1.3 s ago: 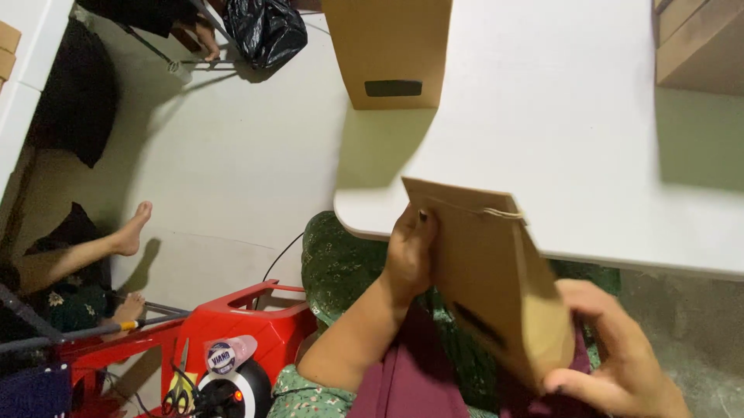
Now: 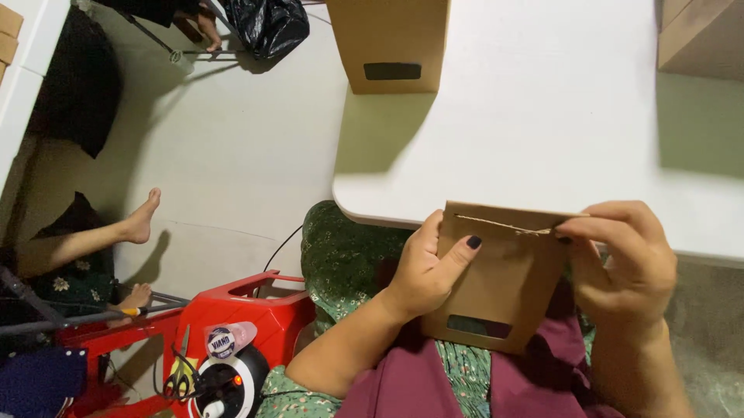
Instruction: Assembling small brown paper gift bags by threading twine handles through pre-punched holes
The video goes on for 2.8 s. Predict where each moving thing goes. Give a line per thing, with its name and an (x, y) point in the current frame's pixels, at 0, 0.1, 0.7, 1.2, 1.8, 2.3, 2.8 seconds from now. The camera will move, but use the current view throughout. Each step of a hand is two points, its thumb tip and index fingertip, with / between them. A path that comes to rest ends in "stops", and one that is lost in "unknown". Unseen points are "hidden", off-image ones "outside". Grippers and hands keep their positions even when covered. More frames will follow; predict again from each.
brown paper gift bag with window and twine: (502, 276) (506, 278) (414, 138) (368, 61) (372, 54) stops
left hand: (474, 240)/(476, 221) (478, 249)/(478, 225) (389, 180)/(356, 124) (344, 99)/(313, 42) (362, 116)/(332, 63) (371, 120)/(347, 77) (383, 139)/(312, 111)
right hand: (573, 222)/(567, 224) (574, 246)/(598, 215) (662, 249)/(693, 212) (614, 227)/(627, 209) (612, 226)/(620, 209) (609, 228)/(615, 215) (633, 208)/(638, 182)

